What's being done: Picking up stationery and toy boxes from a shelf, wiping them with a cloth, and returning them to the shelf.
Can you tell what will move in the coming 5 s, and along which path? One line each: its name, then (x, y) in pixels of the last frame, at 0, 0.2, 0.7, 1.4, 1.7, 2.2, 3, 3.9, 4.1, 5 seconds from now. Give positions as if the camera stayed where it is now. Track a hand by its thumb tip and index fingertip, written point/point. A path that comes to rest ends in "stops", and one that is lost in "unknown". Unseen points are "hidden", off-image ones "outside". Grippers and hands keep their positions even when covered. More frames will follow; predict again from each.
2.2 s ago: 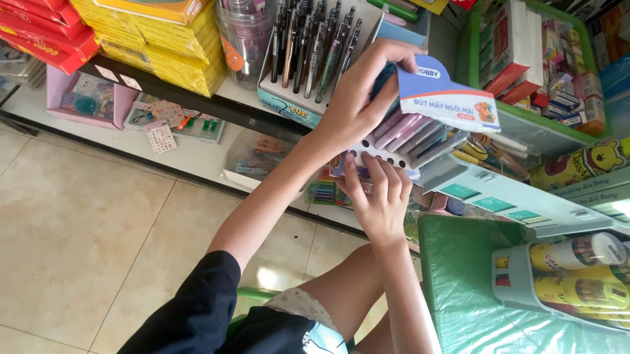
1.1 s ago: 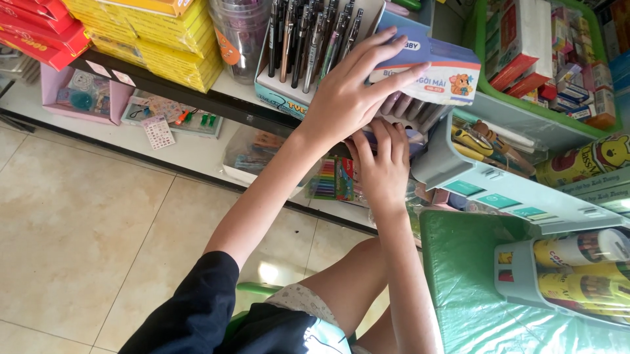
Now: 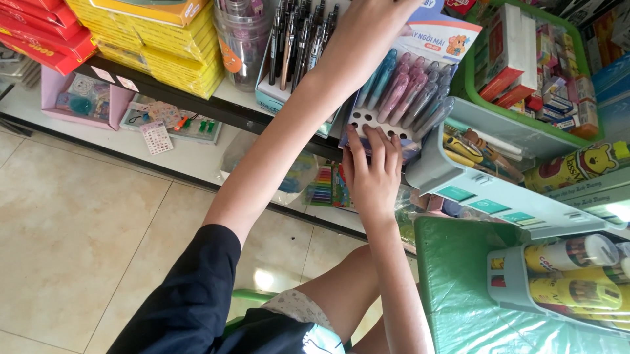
purple Hobby pen display box: (402, 90) (400, 94) (393, 113) stops
dark gray cloth: hidden hidden hidden outside outside outside outside (535, 318) (513, 277) (385, 178)
left hand: (409, 23)/outside (399, 34)/outside (391, 90)/(428, 68) (475, 215)/(538, 209) (518, 336)/outside outside outside (437, 274)/(457, 236) (424, 264)/(432, 206) (331, 197)/(340, 153)
right hand: (349, 151)/(353, 129) (349, 152)/(352, 130) (383, 149)/(411, 118) (515, 250)/(574, 244) outside outside outside (501, 314)/(544, 344) (481, 283)/(527, 303) (360, 197)/(433, 200)

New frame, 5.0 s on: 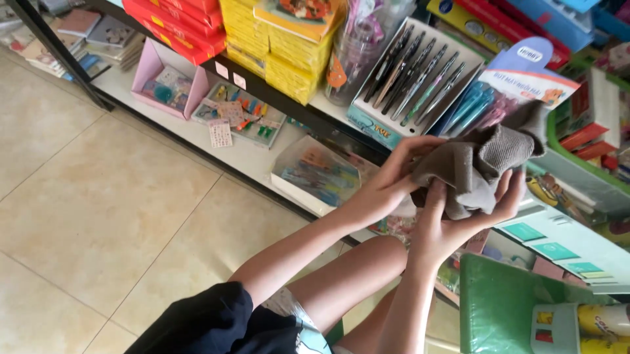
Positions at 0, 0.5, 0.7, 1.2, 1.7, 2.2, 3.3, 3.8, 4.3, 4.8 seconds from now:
dark gray cloth: (477, 165) (522, 172) (562, 194) (539, 207) (449, 203) (416, 172) (401, 163) (430, 171) (339, 192) (396, 163)
orange illustrated box: (298, 14) (298, 14) (298, 14) (298, 14) (298, 14) (298, 14) (327, 20) (289, 68) (390, 143) (344, 177)
left hand: (425, 176)/(440, 139) (445, 193)/(469, 151) (451, 191)/(478, 161) (433, 186)/(460, 165) (386, 185)/(389, 166) (370, 164)/(376, 149) (334, 60)/(329, 37) (231, 99)/(236, 72) (368, 122)/(408, 123) (365, 146)/(373, 152)
right hand: (447, 183)/(521, 188) (492, 193)/(556, 193) (525, 204)/(593, 215) (506, 217)/(552, 216) (433, 220)/(469, 211) (408, 188)/(425, 176) (392, 176)/(418, 163) (422, 183)/(463, 174) (332, 212)/(349, 177) (379, 178)/(400, 157)

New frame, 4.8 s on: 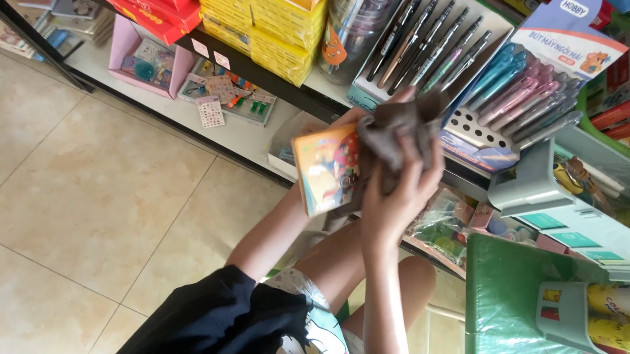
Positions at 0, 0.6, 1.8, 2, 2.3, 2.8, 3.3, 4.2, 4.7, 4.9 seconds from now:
dark gray cloth: (397, 143) (430, 141) (449, 170) (467, 176) (496, 192) (452, 140) (469, 145) (450, 133) (440, 155) (443, 165)
orange illustrated box: (333, 167) (353, 159) (381, 158) (407, 142) (426, 148) (416, 170) (404, 146) (393, 147) (395, 147) (409, 162)
left hand: (359, 127)/(369, 132) (396, 124)/(410, 121) (415, 95)/(429, 78) (389, 97)/(404, 78) (392, 107)/(398, 82) (399, 125)/(403, 100) (395, 166)/(399, 106) (384, 162)/(382, 110) (379, 170)/(369, 114) (408, 203)/(396, 136)
right hand: (377, 161)/(400, 136) (406, 154)/(441, 133) (419, 166)/(478, 146) (442, 165)/(497, 152) (478, 189)/(507, 175) (359, 199)/(411, 168) (440, 153)/(482, 146) (419, 149)/(457, 125) (420, 162)/(450, 143) (424, 191)/(443, 164)

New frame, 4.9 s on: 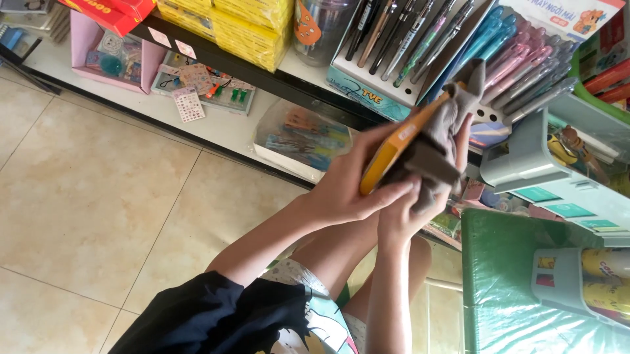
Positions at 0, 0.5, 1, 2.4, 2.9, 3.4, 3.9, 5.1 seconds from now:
dark gray cloth: (438, 143) (423, 194) (490, 164) (456, 169) (524, 242) (546, 351) outside outside
orange illustrated box: (402, 143) (423, 141) (410, 158) (402, 128) (476, 188) (517, 276) (507, 263) (556, 283)
left hand: (403, 186)/(386, 115) (380, 185)/(394, 162) (364, 183)/(379, 174) (399, 195)/(378, 110) (449, 248)/(468, 163) (486, 319)/(503, 276) (488, 297)/(501, 271) outside
right hand: (418, 172)/(438, 142) (413, 213)/(435, 171) (536, 185)/(527, 140) (428, 165)/(457, 150) (492, 236)/(527, 235) (533, 336)/(560, 347) outside outside

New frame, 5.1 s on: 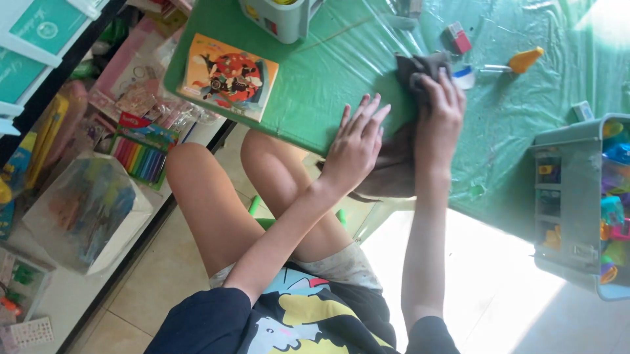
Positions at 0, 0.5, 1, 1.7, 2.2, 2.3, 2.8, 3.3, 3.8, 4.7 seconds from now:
dark gray cloth: (408, 123) (359, 70) (358, 113) (397, 79) (356, 94) (362, 108) (370, 102) (396, 96) (423, 105) (400, 77)
blue and white eraser: (463, 77) (524, 73) stops
left hand: (379, 133)/(385, 106) (339, 123)/(319, 91) (340, 112)/(337, 79) (367, 103)/(368, 67) (367, 70)/(356, 32) (366, 63)/(355, 27) (368, 25)/outside (417, 35)/outside (460, 66)/(479, 39) (398, 60)/(404, 21)
right hand: (424, 98)/(423, 77) (364, 70)/(388, 35) (360, 45)/(362, 22) (394, 46)/(396, 10) (344, 15)/outside (351, 24)/outside outside (433, 18)/outside (480, 44)/(506, 19) (411, 31)/(409, 15)

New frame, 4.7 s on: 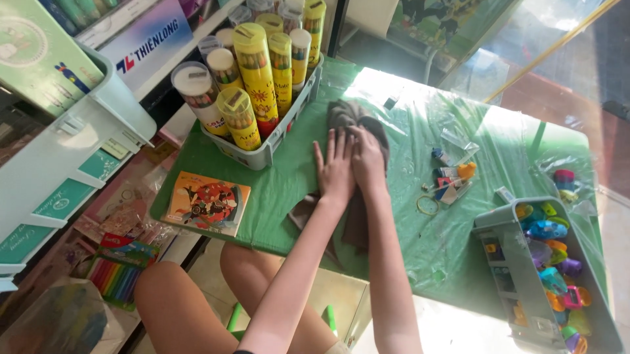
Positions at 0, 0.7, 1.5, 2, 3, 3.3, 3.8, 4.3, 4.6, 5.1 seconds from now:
dark gray cloth: (354, 172) (421, 188) (400, 186) (358, 185) (395, 199) (418, 198) (416, 197) (376, 195) (322, 184) (282, 182)
left hand: (351, 158)/(350, 130) (424, 178)/(420, 153) (379, 185)/(385, 164) (332, 184)/(340, 164) (388, 204)/(383, 180) (410, 210)/(405, 186) (402, 201)/(403, 180) (353, 195)/(364, 173) (303, 189)/(302, 165) (256, 219)/(255, 188)
right hand: (356, 138)/(353, 127) (435, 163)/(430, 150) (393, 172)/(391, 162) (346, 174)/(346, 165) (401, 190)/(399, 181) (423, 195)/(420, 185) (416, 188)/(413, 180) (366, 184)/(364, 177) (310, 176)/(308, 169) (277, 203)/(305, 173)

